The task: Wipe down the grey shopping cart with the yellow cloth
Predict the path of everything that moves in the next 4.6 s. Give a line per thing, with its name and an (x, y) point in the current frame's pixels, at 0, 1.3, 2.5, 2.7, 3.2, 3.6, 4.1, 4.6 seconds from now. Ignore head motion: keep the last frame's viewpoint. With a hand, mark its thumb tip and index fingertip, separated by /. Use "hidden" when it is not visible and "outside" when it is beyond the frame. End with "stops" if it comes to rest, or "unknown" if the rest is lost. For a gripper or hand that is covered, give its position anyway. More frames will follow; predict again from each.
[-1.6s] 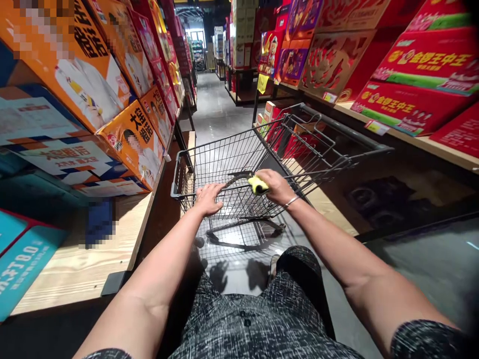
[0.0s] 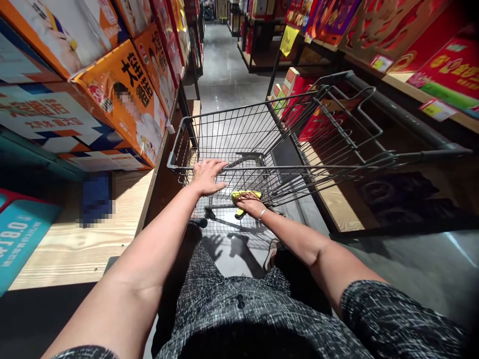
grey wire shopping cart: (256, 162) (260, 159) (260, 159) (257, 158) (255, 158) (254, 158) (259, 156) (261, 153)
yellow cloth: (243, 199) (236, 225) (264, 187) (284, 156) (247, 172) (234, 199) (264, 180) (267, 195)
left hand: (226, 183)/(228, 162) (242, 229)/(240, 219) (242, 214)/(241, 195) (210, 177)/(210, 162) (204, 166)/(208, 163) (205, 167)/(208, 169) (222, 166)/(224, 159) (236, 174)/(236, 165)
right hand: (242, 205)/(236, 206) (245, 224)/(233, 215) (258, 191)/(268, 178) (280, 163)/(275, 154) (246, 175)/(241, 167) (232, 209)/(229, 211) (264, 191)/(257, 188) (273, 194)/(265, 186)

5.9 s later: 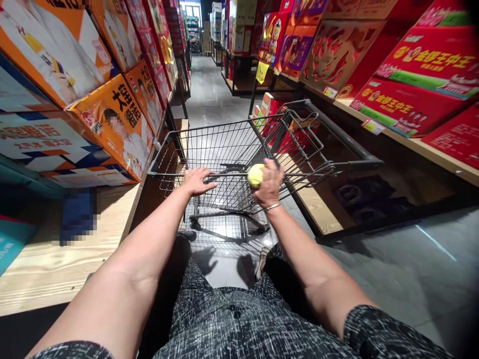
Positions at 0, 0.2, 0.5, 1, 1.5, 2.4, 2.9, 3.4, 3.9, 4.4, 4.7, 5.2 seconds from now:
yellow cloth: (256, 176) (231, 177) (289, 178) (247, 215) (272, 182) (332, 168) (257, 208) (352, 164) (293, 175) (385, 154) (359, 158) (363, 163)
left hand: (217, 183)/(214, 176) (216, 184)/(214, 176) (216, 183)/(214, 175) (216, 184)/(214, 175) (213, 185)/(215, 169) (229, 169)/(230, 165) (255, 184)/(254, 173) (254, 183)/(252, 173) (253, 183)/(252, 173) (257, 184)/(254, 175) (255, 183)/(251, 175) (251, 173)/(252, 173)
right hand: (251, 181)/(255, 168) (232, 181)/(230, 169) (288, 181)/(284, 171) (253, 216)/(246, 210) (268, 190)/(266, 178) (325, 174)/(329, 161) (260, 211)/(253, 206) (346, 170)/(352, 157) (296, 186)/(288, 169) (373, 158)/(400, 146) (350, 164)/(362, 149) (349, 168)/(357, 153)

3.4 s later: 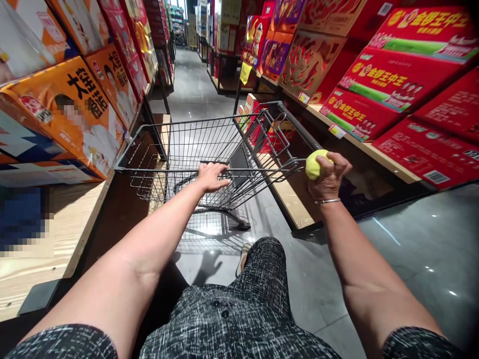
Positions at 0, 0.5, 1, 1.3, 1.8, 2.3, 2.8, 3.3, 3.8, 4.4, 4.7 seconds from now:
grey wire shopping cart: (216, 163) (216, 163) (215, 165) (211, 164) (210, 165) (204, 164) (197, 162) (198, 160) (195, 158) (204, 157) (209, 156)
yellow cloth: (316, 164) (266, 173) (341, 156) (321, 158) (323, 163) (288, 185) (250, 174) (250, 137) (253, 147) (258, 161) (285, 150)
left hand: (230, 181)/(229, 171) (229, 181)/(229, 171) (233, 182)/(231, 173) (231, 181)/(228, 173) (228, 171)/(229, 171) (219, 175)/(221, 162) (228, 174)/(226, 164) (218, 179)/(207, 156) (220, 180)/(205, 155) (191, 174)/(186, 152) (182, 172)/(183, 152)
right hand: (311, 169)/(316, 158) (269, 184)/(262, 167) (333, 159)/(352, 149) (313, 164)/(323, 151) (312, 167)/(319, 154) (277, 187)/(286, 171) (237, 183)/(239, 153) (244, 148)/(237, 141) unknown

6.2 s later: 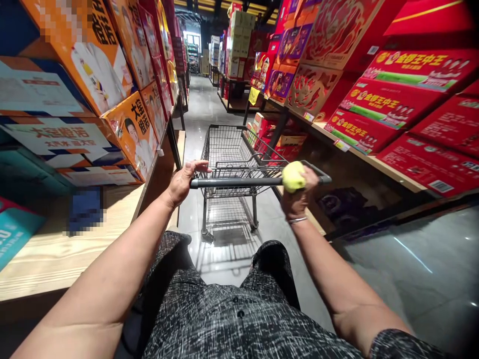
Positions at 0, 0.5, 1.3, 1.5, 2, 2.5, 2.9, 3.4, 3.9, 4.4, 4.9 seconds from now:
grey wire shopping cart: (232, 168) (234, 168) (239, 166) (240, 164) (234, 168) (233, 168) (237, 166) (240, 168) (244, 173) (241, 178) (234, 180)
yellow cloth: (293, 177) (208, 190) (283, 195) (303, 186) (285, 162) (270, 163) (251, 163) (225, 170) (250, 172) (237, 175) (192, 156)
left hand: (191, 162)/(209, 163) (183, 161)/(197, 173) (207, 175)/(208, 172) (214, 178)/(213, 174) (215, 174)/(208, 172) (197, 161)/(187, 149) (234, 181)/(233, 167) (205, 174)/(200, 185) (187, 172)/(182, 180) (188, 167)/(185, 153) (174, 166)/(181, 148)
right hand: (287, 182)/(299, 172) (210, 201)/(202, 204) (280, 205)/(284, 193) (295, 194)/(303, 180) (283, 167)/(283, 155) (266, 168)/(271, 156) (247, 168)/(256, 158) (221, 176)/(229, 163) (250, 178)/(254, 167) (239, 180)/(239, 174) (195, 164)/(188, 153)

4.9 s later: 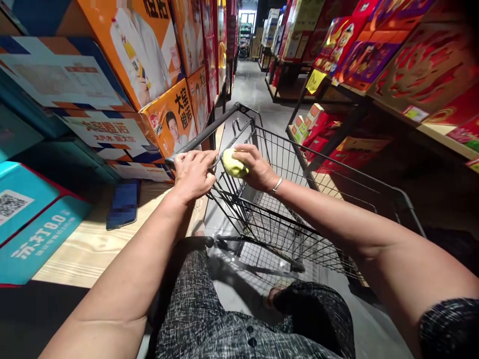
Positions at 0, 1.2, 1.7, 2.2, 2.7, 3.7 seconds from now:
yellow cloth: (234, 163) (240, 173) (245, 164) (249, 154) (261, 206) (277, 186)
left hand: (210, 173)/(221, 151) (219, 148)/(225, 133) (225, 141)/(229, 131) (224, 141)/(227, 130) (219, 142)/(224, 131) (229, 145)/(229, 128)

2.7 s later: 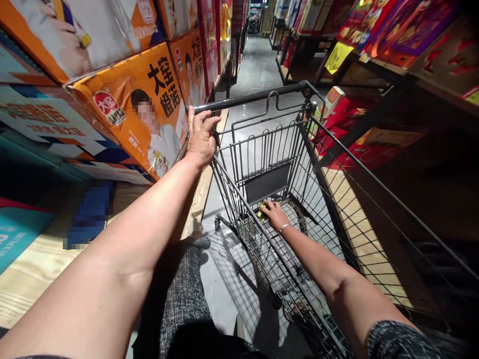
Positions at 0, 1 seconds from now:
yellow cloth: (263, 209) (283, 187)
left hand: (213, 135)/(219, 120) (225, 139)/(225, 115)
right hand: (269, 214)/(259, 211) (289, 195)/(281, 185)

